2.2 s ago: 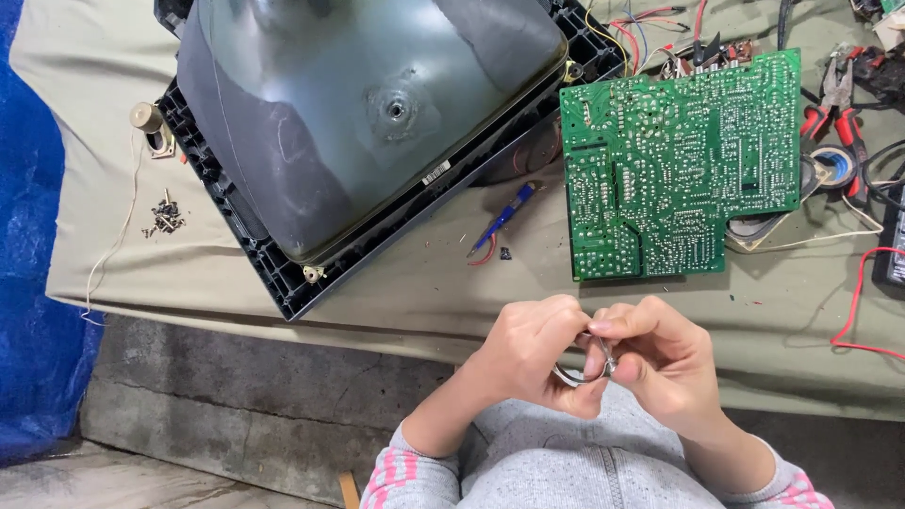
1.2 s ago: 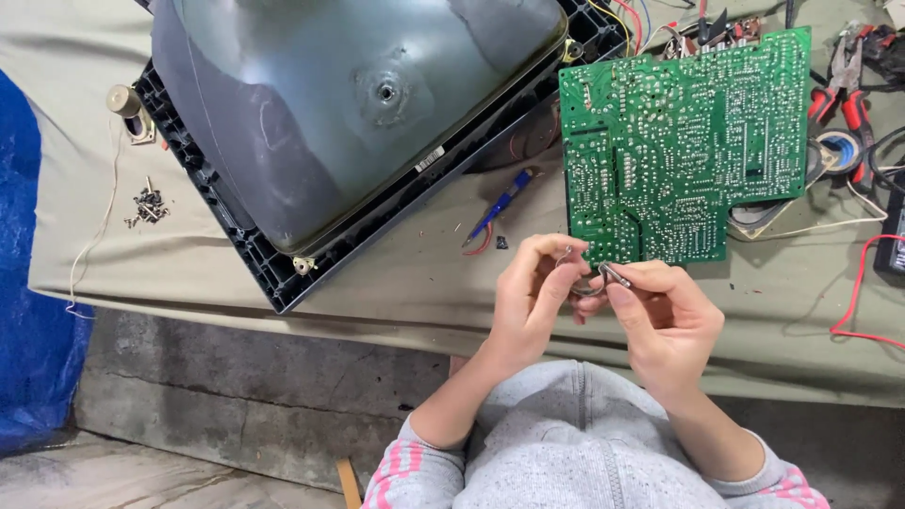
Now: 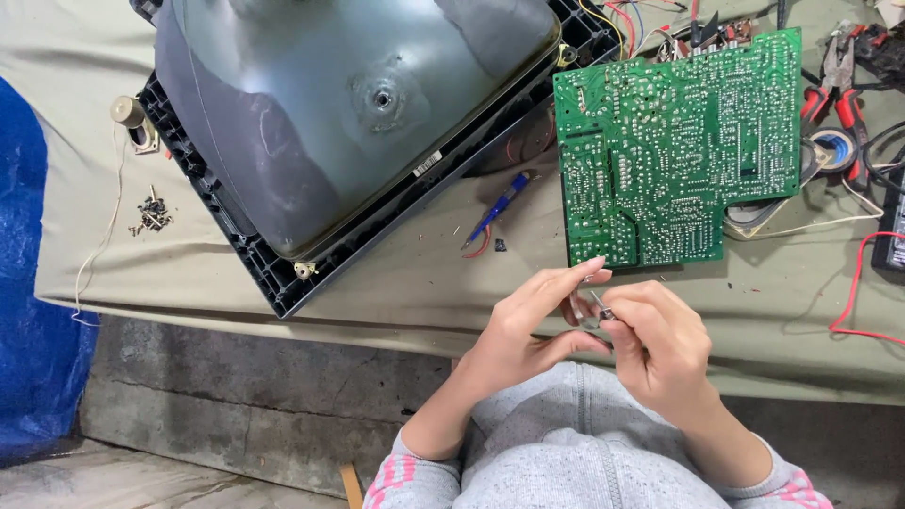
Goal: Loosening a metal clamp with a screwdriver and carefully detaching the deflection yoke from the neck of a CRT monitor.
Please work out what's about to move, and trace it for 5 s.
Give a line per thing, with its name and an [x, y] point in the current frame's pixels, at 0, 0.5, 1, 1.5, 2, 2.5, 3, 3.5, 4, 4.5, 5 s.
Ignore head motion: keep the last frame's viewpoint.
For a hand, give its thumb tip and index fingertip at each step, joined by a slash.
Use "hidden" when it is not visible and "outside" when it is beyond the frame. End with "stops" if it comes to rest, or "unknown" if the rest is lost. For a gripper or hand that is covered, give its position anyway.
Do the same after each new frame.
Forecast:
metal ring clamp with screw: [590, 310] [589, 310] [586, 308] [589, 315] [590, 323] [595, 324] [585, 303] [579, 319] [575, 327] [577, 330] [577, 335]
left hand: [609, 337]/[597, 258] [613, 343]/[599, 263] [604, 329]/[589, 276] [591, 345]/[588, 292] [596, 338]/[594, 292] [592, 336]/[594, 288] [594, 318]/[584, 249] [592, 342]/[589, 286] [589, 353]/[583, 302] [585, 351]/[586, 307] [589, 355]/[588, 319]
right hand: [609, 319]/[604, 321] [615, 320]/[607, 332] [609, 324]/[614, 297] [613, 332]/[609, 284] [600, 332]/[597, 300] [605, 335]/[603, 306] [606, 315]/[601, 308] [613, 334]/[606, 326] [603, 334]/[601, 333] [603, 330]/[601, 333] [600, 336]/[590, 316]

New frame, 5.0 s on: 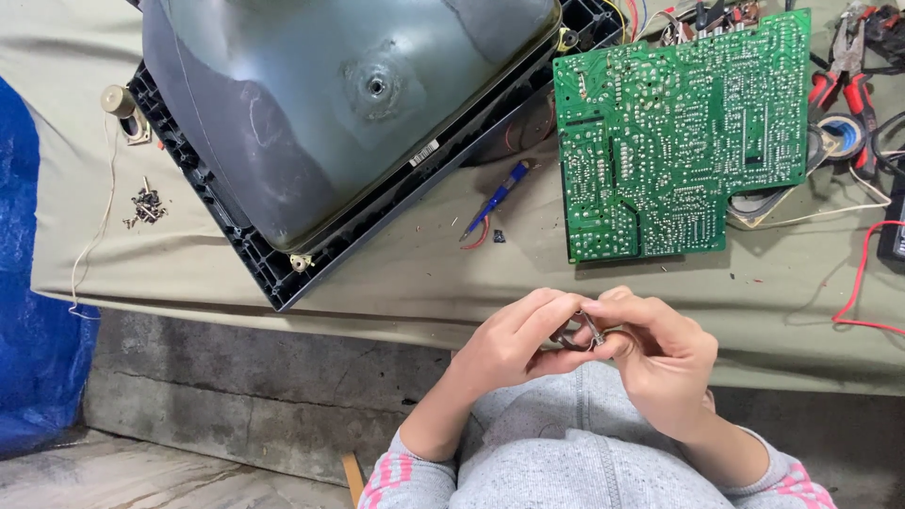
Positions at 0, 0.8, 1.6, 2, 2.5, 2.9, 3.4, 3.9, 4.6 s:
metal ring clamp with screw: [577, 331] [562, 320] [511, 296] [508, 301] [515, 307] [518, 310] [522, 311] [526, 309] [533, 311]
left hand: [589, 351]/[588, 314] [582, 328]/[569, 298] [530, 301]/[512, 279] [528, 308]/[513, 281] [536, 320]/[519, 291] [536, 321]/[524, 294] [536, 326]/[528, 300] [538, 325]/[530, 301] [549, 322]/[538, 298]
right hand: [600, 332]/[590, 311] [583, 324]/[576, 291] [531, 299]/[529, 275] [525, 304]/[532, 298] [531, 311]/[536, 308] [536, 313]/[537, 310] [544, 318]/[546, 311] [546, 317]/[547, 307] [556, 318]/[556, 295]

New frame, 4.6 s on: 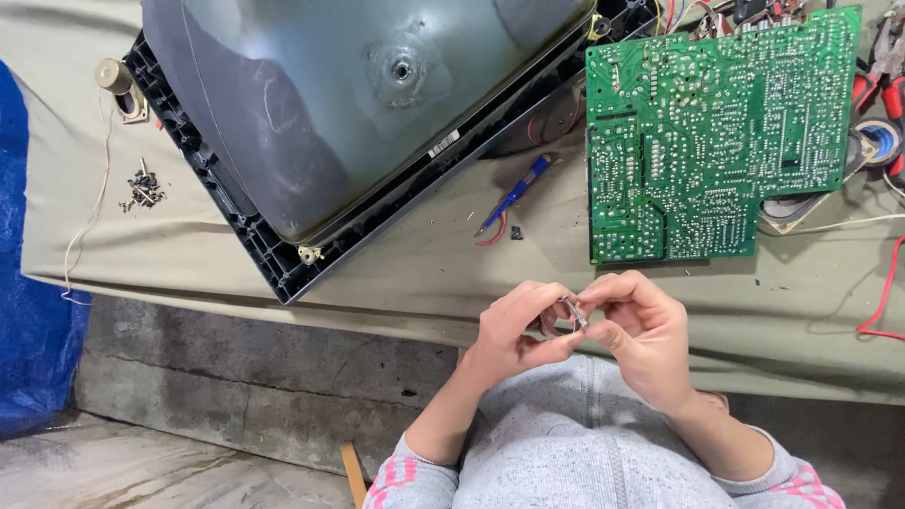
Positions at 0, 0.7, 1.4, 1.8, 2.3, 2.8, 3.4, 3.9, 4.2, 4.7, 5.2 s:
metal ring clamp with screw: [567, 315] [439, 262] [437, 258] [457, 266] [489, 265] [490, 272] [503, 278] [510, 283] stops
blue screwdriver: [516, 192] [516, 192] [497, 222] [559, 245] [565, 314] [565, 313] [575, 313] [602, 339] [583, 338] [600, 329] [590, 327]
left hand: [585, 328]/[575, 302] [451, 267]/[452, 255] [453, 263]/[448, 251] [474, 269]/[466, 253] [505, 274]/[498, 258] [512, 277]/[502, 256] [521, 282]/[502, 259] [526, 292]/[507, 265] [527, 296]/[505, 267] [533, 293]/[517, 269] [533, 296]/[517, 270]
right hand: [594, 325]/[591, 299] [564, 248]/[554, 245] [507, 193]/[500, 190] [536, 248]/[533, 230] [568, 325]/[546, 291] [570, 318]/[549, 284] [590, 334]/[565, 293] [607, 331]/[567, 311] [584, 344]/[557, 308] [635, 326]/[572, 295] [610, 343]/[577, 304]

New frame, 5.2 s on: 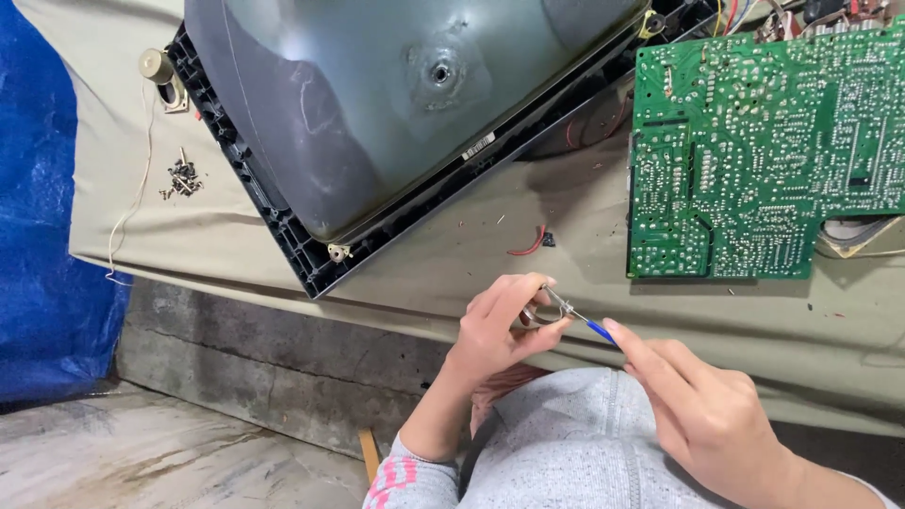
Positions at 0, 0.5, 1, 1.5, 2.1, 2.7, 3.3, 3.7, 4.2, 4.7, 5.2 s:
metal ring clamp with screw: [546, 305] [550, 309] [550, 312] [561, 318] [570, 320] [568, 321] [569, 325] [568, 316] [575, 286] [566, 282] [575, 288]
blue screwdriver: [622, 348] [637, 363] [633, 365] [637, 349] [641, 366] [646, 379] [646, 369] [657, 374] [657, 350] [643, 354] [643, 360]
left hand: [565, 314]/[550, 287] [569, 320]/[552, 288] [567, 322]/[549, 289] [581, 328]/[558, 294] [587, 335]/[563, 301] [591, 334]/[571, 303] [589, 344]/[564, 308] [582, 329]/[564, 295] [589, 311]/[586, 260] [589, 294]/[581, 274] [590, 295]/[597, 283]
right hand: [645, 371]/[613, 328] [648, 361]/[607, 343] [626, 385]/[634, 364] [642, 359]/[637, 337] [648, 370]/[617, 367] [648, 372]/[624, 389] [634, 380]/[638, 365] [644, 374]/[645, 363] [651, 351]/[651, 337] [637, 354]/[640, 342] [632, 362]/[639, 348]

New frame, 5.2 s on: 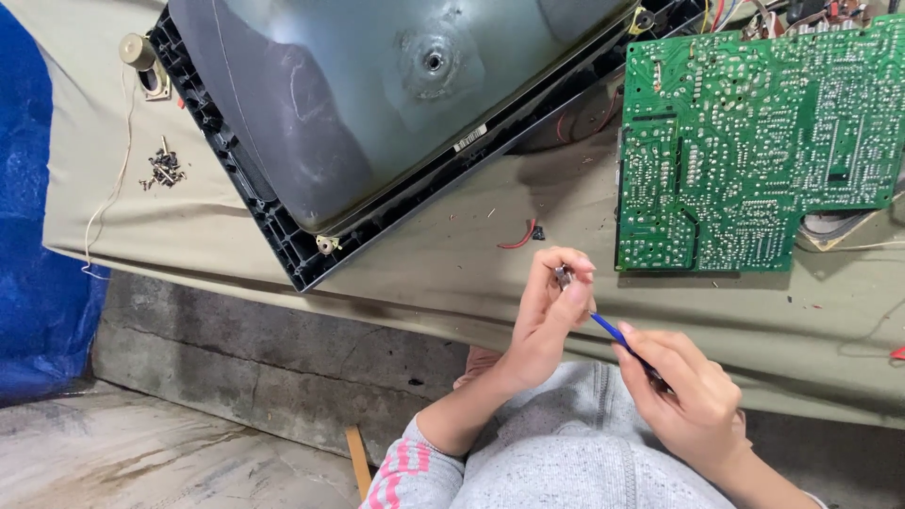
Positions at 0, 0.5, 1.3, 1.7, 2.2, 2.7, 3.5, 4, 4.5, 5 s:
metal ring clamp with screw: [566, 279] [571, 287] [269, 256] [226, 218] [195, 190] [174, 171] stops
blue screwdriver: [632, 349] [638, 351] [575, 337] [578, 284] [582, 223] [586, 163] outside outside outside outside
left hand: [581, 284]/[588, 273] [595, 304]/[592, 261] [276, 258]/[251, 227] [154, 174]/[137, 190] [85, 160]/[95, 181] outside outside outside outside outside
right hand: [621, 351]/[628, 338] [628, 352]/[632, 337] [567, 339]/[561, 329] unknown

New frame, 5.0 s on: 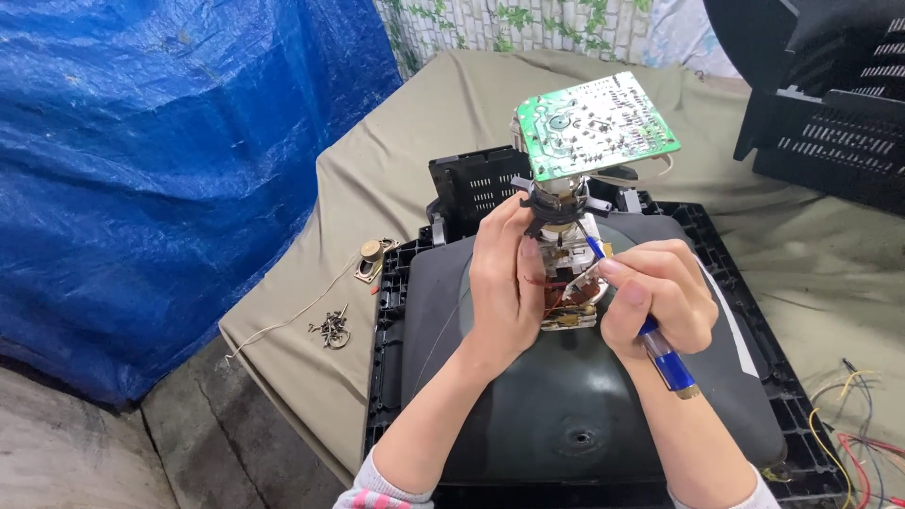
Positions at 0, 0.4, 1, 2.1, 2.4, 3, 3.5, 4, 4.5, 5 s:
blue screwdriver: [639, 315] [639, 318] [622, 321] [630, 320] [628, 326] [616, 331] [675, 281] [633, 283] [627, 291] [620, 261]
left hand: [522, 244]/[538, 208] [532, 243]/[549, 201] [537, 239]/[539, 200] [536, 244]/[530, 205] [537, 243]/[532, 203] [533, 245]/[530, 205] [501, 225]/[511, 173] [527, 279]/[519, 197] [533, 278]/[521, 188] [530, 271]/[523, 194]
right hand: [631, 276]/[606, 272] [631, 278]/[603, 276] [611, 281]/[592, 278] [621, 285]/[596, 280] [615, 294]/[589, 286] [598, 294]/[583, 293] [654, 241]/[639, 227] [583, 252]/[605, 206] [550, 281]/[605, 216] [543, 269]/[553, 218]

